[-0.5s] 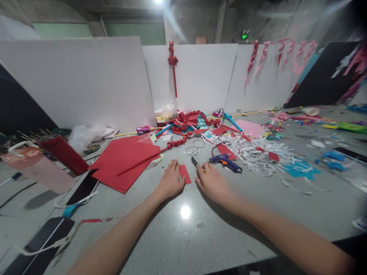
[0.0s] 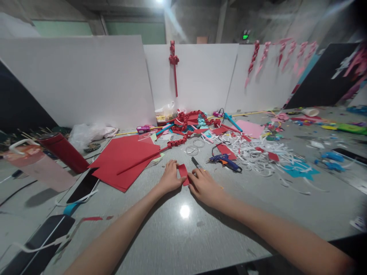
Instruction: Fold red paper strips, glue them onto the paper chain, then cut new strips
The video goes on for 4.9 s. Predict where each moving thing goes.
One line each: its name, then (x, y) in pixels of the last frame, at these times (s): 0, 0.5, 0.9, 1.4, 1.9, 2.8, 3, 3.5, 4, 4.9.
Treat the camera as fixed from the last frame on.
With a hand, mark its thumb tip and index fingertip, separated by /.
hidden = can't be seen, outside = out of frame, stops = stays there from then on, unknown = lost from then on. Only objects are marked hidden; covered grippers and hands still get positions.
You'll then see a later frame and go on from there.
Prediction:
stack of red paper strips: (183, 173) (184, 174) (185, 173) (188, 173) (185, 171) (186, 174) (186, 174) (182, 174) (171, 179) (173, 184)
left hand: (184, 177)/(181, 166) (185, 178)/(182, 163) (185, 178)/(183, 171) (187, 178)/(189, 167) (186, 168)/(184, 163) (185, 174)/(186, 174) (182, 172)/(184, 172) (176, 165)/(178, 162) (171, 168)/(175, 167) (171, 175)/(173, 175)
right hand: (191, 183)/(189, 179) (189, 185)/(188, 181) (195, 176)/(194, 169) (189, 178)/(186, 173) (191, 174)/(190, 176) (193, 175)/(192, 176) (193, 173)/(193, 177) (190, 178)/(193, 184) (181, 190)/(180, 184) (180, 193)/(179, 191)

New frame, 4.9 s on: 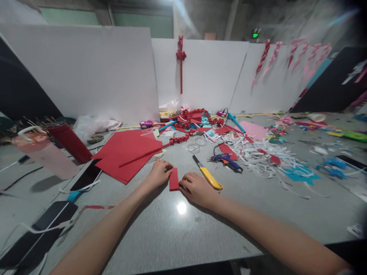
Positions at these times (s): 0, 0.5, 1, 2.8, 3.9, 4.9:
stack of red paper strips: (174, 180) (175, 181) (179, 183) (180, 184) (181, 185) (184, 182)
left hand: (172, 170)/(174, 171) (172, 171)/(174, 173) (182, 172)/(181, 176) (189, 172)/(189, 175) (191, 176)/(190, 179) (189, 169)/(191, 185)
right hand: (180, 188)/(180, 186) (180, 192)/(180, 191) (181, 189)/(180, 188) (178, 205)/(179, 167) (179, 206)/(178, 169) (191, 170)/(191, 171)

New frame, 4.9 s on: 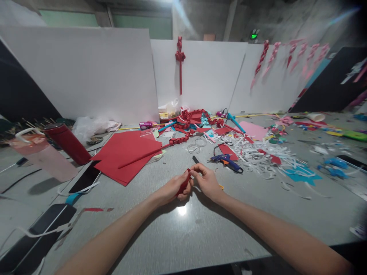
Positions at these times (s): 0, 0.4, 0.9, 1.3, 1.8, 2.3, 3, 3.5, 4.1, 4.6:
stack of red paper strips: (184, 183) (184, 184) (184, 181) (183, 182) (182, 178) (173, 175) (162, 170) stops
right hand: (191, 171)/(190, 172) (189, 174)/(191, 177) (192, 169)/(192, 170) (193, 168)/(193, 170) (199, 163)/(194, 161) (195, 166)/(195, 158) (194, 169)/(191, 162) (188, 179)/(186, 167) (189, 178)/(186, 172) (193, 168)/(193, 164)

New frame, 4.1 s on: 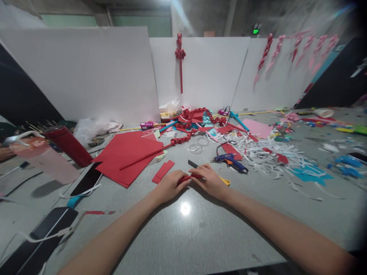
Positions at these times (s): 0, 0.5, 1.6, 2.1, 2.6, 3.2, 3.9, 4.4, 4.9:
red paper strip: (188, 178) (189, 174) (190, 180) (189, 181) (189, 180) (192, 174) (198, 171) stops
left hand: (190, 181)/(190, 180) (190, 176)/(189, 182) (196, 178)/(192, 188) (195, 177)/(193, 186) (194, 177)/(193, 186) (194, 178)/(191, 187) (196, 179)/(192, 188) (193, 178)/(192, 187) (194, 177)/(194, 178)
right hand: (192, 179)/(188, 173) (196, 169)/(196, 165) (193, 173)/(194, 179) (192, 174)/(193, 180) (192, 174)/(192, 180) (198, 165)/(199, 173) (194, 169)/(198, 182) (195, 169)/(195, 177) (194, 171)/(197, 178)

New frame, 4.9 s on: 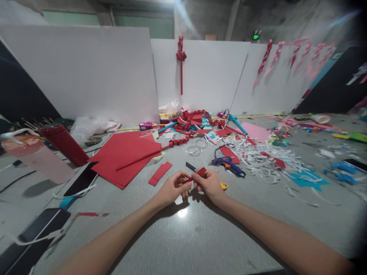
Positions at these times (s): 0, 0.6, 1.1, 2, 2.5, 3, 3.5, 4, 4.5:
red paper strip: (197, 176) (194, 175) (189, 181) (195, 174) (192, 176) (192, 176) (195, 174) (191, 174) (186, 184)
left hand: (191, 180)/(191, 181) (191, 181)/(190, 189) (194, 184)/(191, 191) (189, 180)/(190, 190) (190, 180)/(191, 191) (187, 177)/(188, 191) (187, 177)/(187, 188) (188, 178)/(188, 191) (189, 178)/(189, 190)
right hand: (191, 174)/(194, 181) (193, 170)/(195, 183) (190, 174)/(195, 186) (188, 176)/(191, 183) (199, 166)/(198, 181) (200, 166)/(198, 182) (187, 178)/(188, 183) (198, 166)/(197, 175) (191, 173)/(192, 182)

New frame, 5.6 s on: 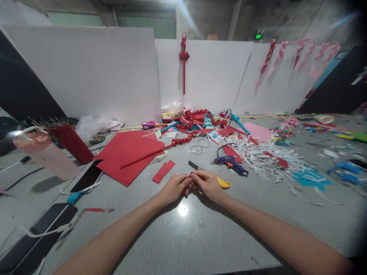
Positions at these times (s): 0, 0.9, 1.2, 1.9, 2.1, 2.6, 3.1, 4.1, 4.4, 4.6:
left hand: (193, 178)/(191, 188) (189, 173)/(192, 184) (190, 176)/(191, 176) (190, 174)/(191, 177) (191, 176)/(191, 178) (192, 176)/(189, 181) stops
right hand: (192, 174)/(191, 183) (196, 170)/(195, 176) (195, 170)/(194, 175) (194, 172)/(193, 178) (193, 173)/(192, 181) (195, 172)/(193, 181) (195, 172)/(192, 179) (194, 173)/(192, 181) (194, 172)/(193, 181) (195, 171)/(196, 182)

